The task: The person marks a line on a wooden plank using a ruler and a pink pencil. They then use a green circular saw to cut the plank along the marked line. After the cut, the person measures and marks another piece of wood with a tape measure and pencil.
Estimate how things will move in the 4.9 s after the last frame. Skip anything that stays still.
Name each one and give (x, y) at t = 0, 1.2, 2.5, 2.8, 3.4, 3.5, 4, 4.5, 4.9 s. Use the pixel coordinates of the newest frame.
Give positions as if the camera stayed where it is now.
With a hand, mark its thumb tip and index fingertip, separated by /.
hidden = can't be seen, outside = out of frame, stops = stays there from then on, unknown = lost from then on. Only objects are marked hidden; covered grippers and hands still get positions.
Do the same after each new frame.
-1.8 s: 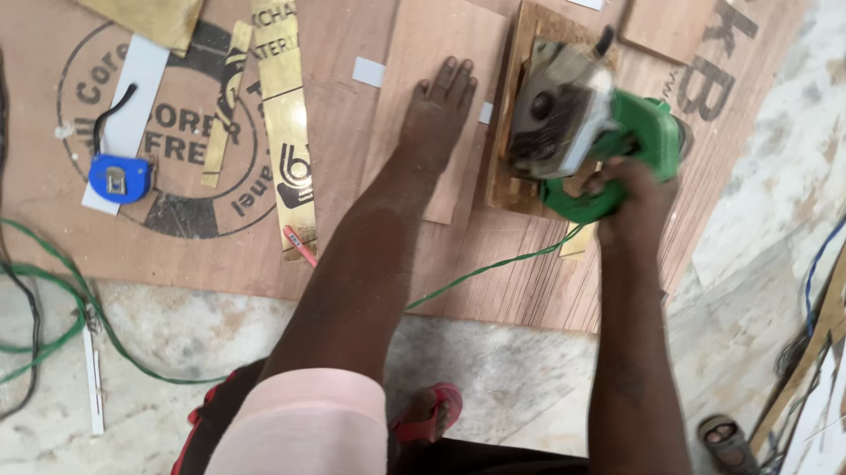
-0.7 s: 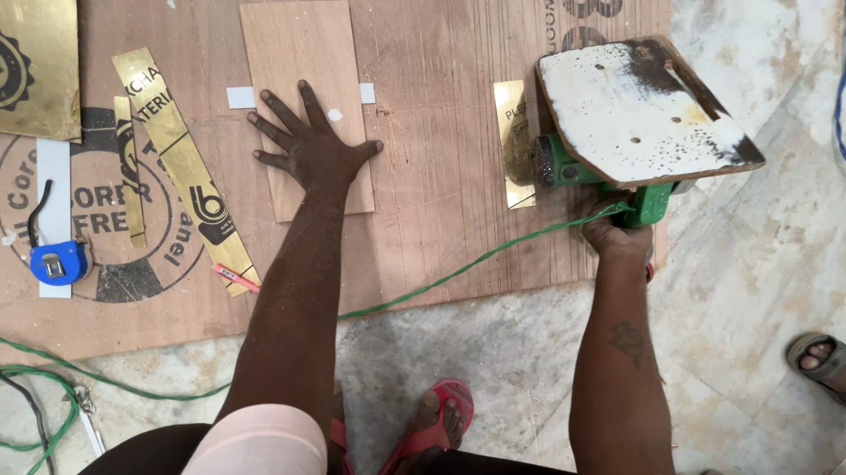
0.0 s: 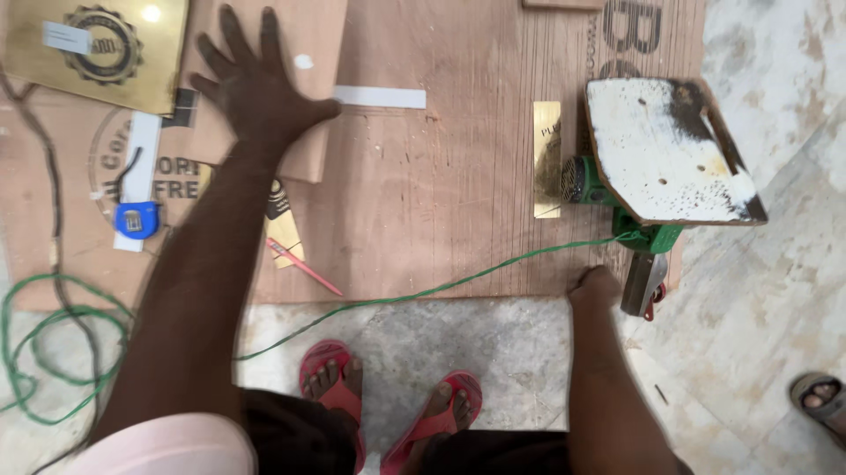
small wooden plank with white spot: (262, 73) (85, 398) (66, 415) stops
narrow gold strip with white back: (370, 96) (310, 105) (164, 203) (181, 230) (148, 277) (134, 284) (172, 267) (161, 271) (110, 288)
pink pencil: (304, 268) (304, 268) (304, 268) (304, 268) (304, 268) (304, 268) (273, 265) (264, 240) (168, 252)
left hand: (336, 113)/(262, 16) (169, 398)/(80, 386) (221, 280)/(229, 261) (229, 295)/(235, 286) (213, 321)/(216, 311) (201, 318)/(204, 307) (223, 298)/(219, 285) (216, 301)/(211, 286) (152, 307)/(176, 283)
right hand: (579, 260)/(578, 270) (344, 136)/(349, 134) (229, 228)/(230, 232) (235, 257)/(235, 257) (221, 306)/(222, 299) (219, 308)/(220, 300) (299, 275)/(310, 268) (273, 247)/(271, 253) (176, 265)/(171, 262)

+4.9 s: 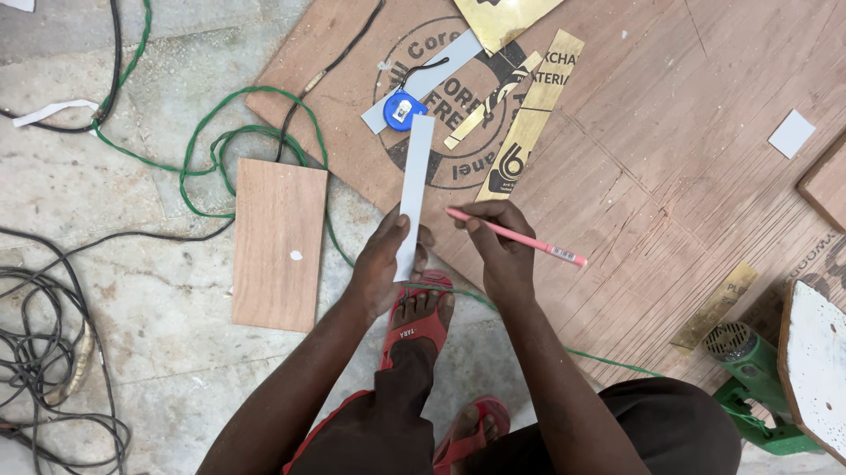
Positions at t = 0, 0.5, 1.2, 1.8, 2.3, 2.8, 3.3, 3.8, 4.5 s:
narrow gold strip with white back: (414, 197) (422, 195) (422, 194) (427, 193) (429, 193) (430, 193) (428, 192) (431, 192) (337, 65)
pink pencil: (516, 236) (471, 238) (476, 240) (463, 244) (478, 246) (476, 246) (473, 248) (494, 249) (543, 254)
left hand: (402, 220)/(417, 203) (412, 220)/(431, 203) (411, 221)/(431, 202) (416, 220)/(441, 205) (415, 220)/(438, 202) (418, 222)/(440, 204) (418, 221)/(441, 203) (416, 219)/(435, 203) (331, 126)/(314, 89)
right hand: (470, 220)/(466, 212) (440, 220)/(443, 207) (448, 222)/(446, 208) (443, 225)/(441, 208) (453, 222)/(446, 209) (450, 224)/(445, 208) (448, 221)/(443, 208) (461, 220)/(457, 211) (499, 258)/(502, 275)

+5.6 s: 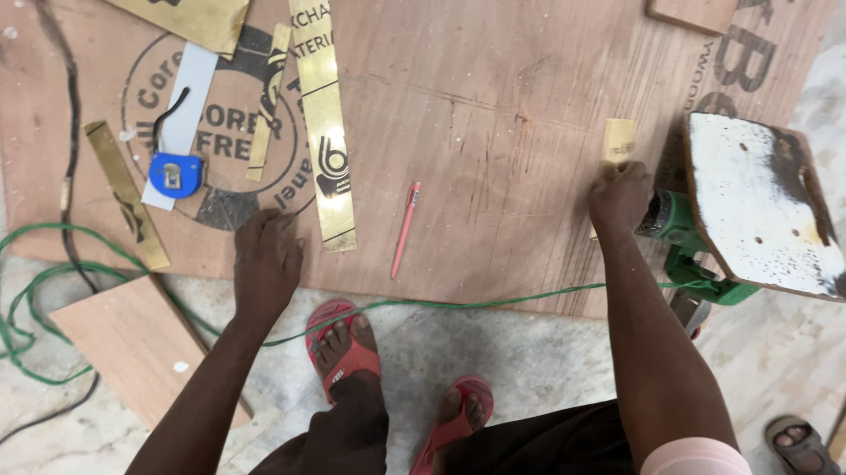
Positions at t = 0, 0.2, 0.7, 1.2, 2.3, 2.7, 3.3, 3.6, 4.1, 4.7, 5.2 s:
short wide gold strip printed PLEA: (613, 165) (599, 179) (513, 162) (482, 148) stops
blue tape measure: (174, 175) (174, 175) (174, 175) (174, 175) (201, 172) (423, 215) (441, 140) (439, 100) (428, 74) (426, 68) (188, 166)
left hand: (300, 242)/(289, 215) (304, 242)/(293, 216) (325, 232)/(317, 208) (308, 229)/(297, 199) (237, 192)/(203, 160) (436, 238)/(433, 192) (457, 148)/(460, 118) (457, 95)/(452, 89) (444, 66)/(446, 60) (441, 57)/(441, 53) (208, 148)/(205, 148)
right hand: (599, 179)/(626, 169) (590, 183)/(622, 173) (522, 166)/(528, 157) (489, 156)/(500, 149) (518, 200)/(516, 197) (438, 215)/(440, 192) (563, 137)/(563, 135) (545, 97)/(541, 95) (529, 76)/(531, 71) (531, 75)/(530, 76) (410, 190)/(408, 184)

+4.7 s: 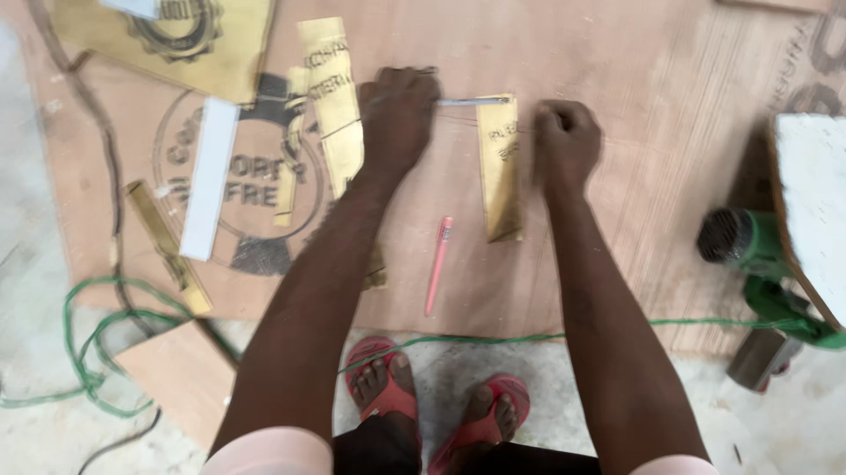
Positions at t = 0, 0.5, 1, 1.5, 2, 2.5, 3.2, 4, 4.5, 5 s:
pink pencil: (438, 265) (438, 265) (438, 265) (438, 265) (438, 265) (438, 265) (438, 265) (436, 276) (500, 241) (516, 192)
blue tape measure: (416, 112) (160, 238) (35, 352) (54, 312) (58, 304) (55, 304) (42, 308) (323, 259) (425, 166) (434, 161)
left hand: (432, 100)/(432, 96) (193, 214)/(191, 213) (59, 300)/(56, 299) (74, 286)/(68, 286) (68, 292)/(71, 285) (66, 292)/(68, 287) (65, 292)/(62, 284) (357, 207)/(350, 202) (441, 151)/(434, 146) (443, 150)/(438, 143)
right hand: (543, 109)/(543, 109) (401, 243)/(401, 235) (328, 285)/(336, 278) (296, 307)/(303, 302) (297, 306)/(305, 301) (297, 305)/(306, 298) (304, 301)/(312, 294) (417, 282)/(441, 267) (499, 244)/(507, 229) (520, 192)/(513, 191)

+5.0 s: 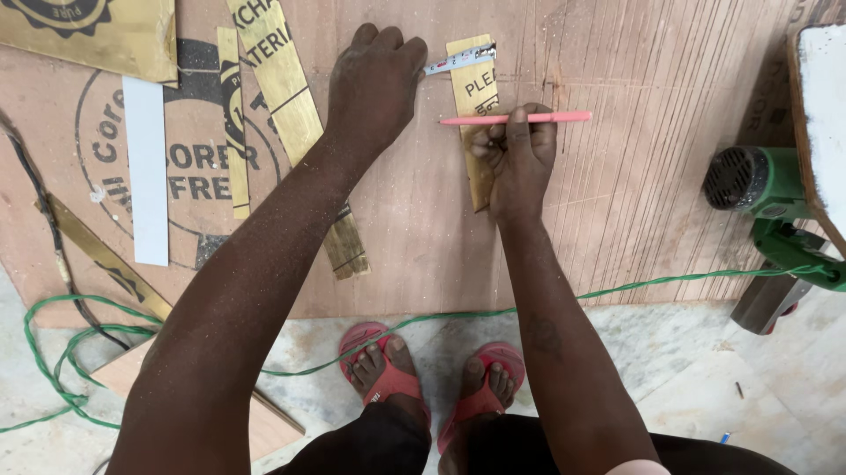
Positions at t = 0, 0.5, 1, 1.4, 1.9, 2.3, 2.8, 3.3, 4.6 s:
pink pencil: (516, 119) (521, 134) (527, 134) (519, 148) (481, 96) stops
blue tape measure: (410, 86) (394, 131) (393, 129) (391, 127) (390, 127) (391, 131) (412, 85) (387, 134) (388, 127)
right hand: (521, 113)/(512, 114) (516, 116)/(507, 114) (527, 116)/(507, 104) (495, 126)/(509, 107) (476, 85)/(476, 62) (469, 93)/(484, 65) (468, 91)/(485, 63) (467, 95)/(483, 64) (454, 97)/(481, 63)

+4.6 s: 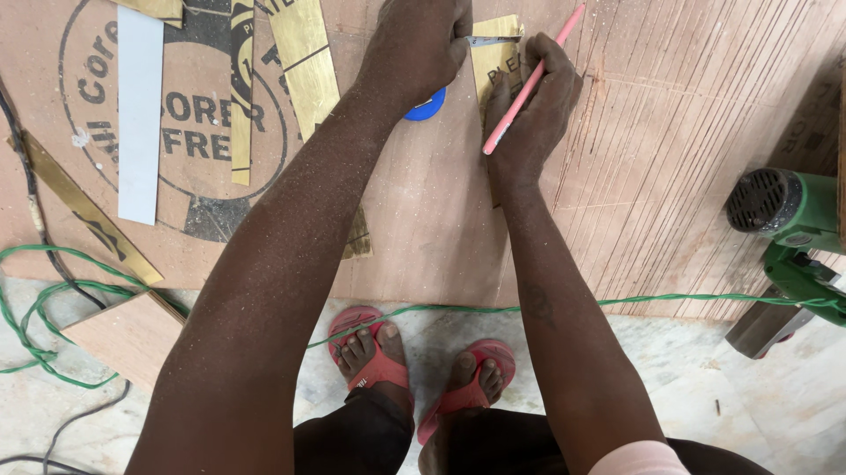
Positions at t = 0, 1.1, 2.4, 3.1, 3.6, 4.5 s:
pink pencil: (533, 79) (530, 86) (597, 90) (587, 80) (571, 74) (569, 76)
right hand: (501, 77)/(541, 42) (487, 81)/(539, 45) (578, 70)/(591, 37) (520, 62)/(526, 61) (516, 60)/(515, 59) (512, 59)/(511, 59)

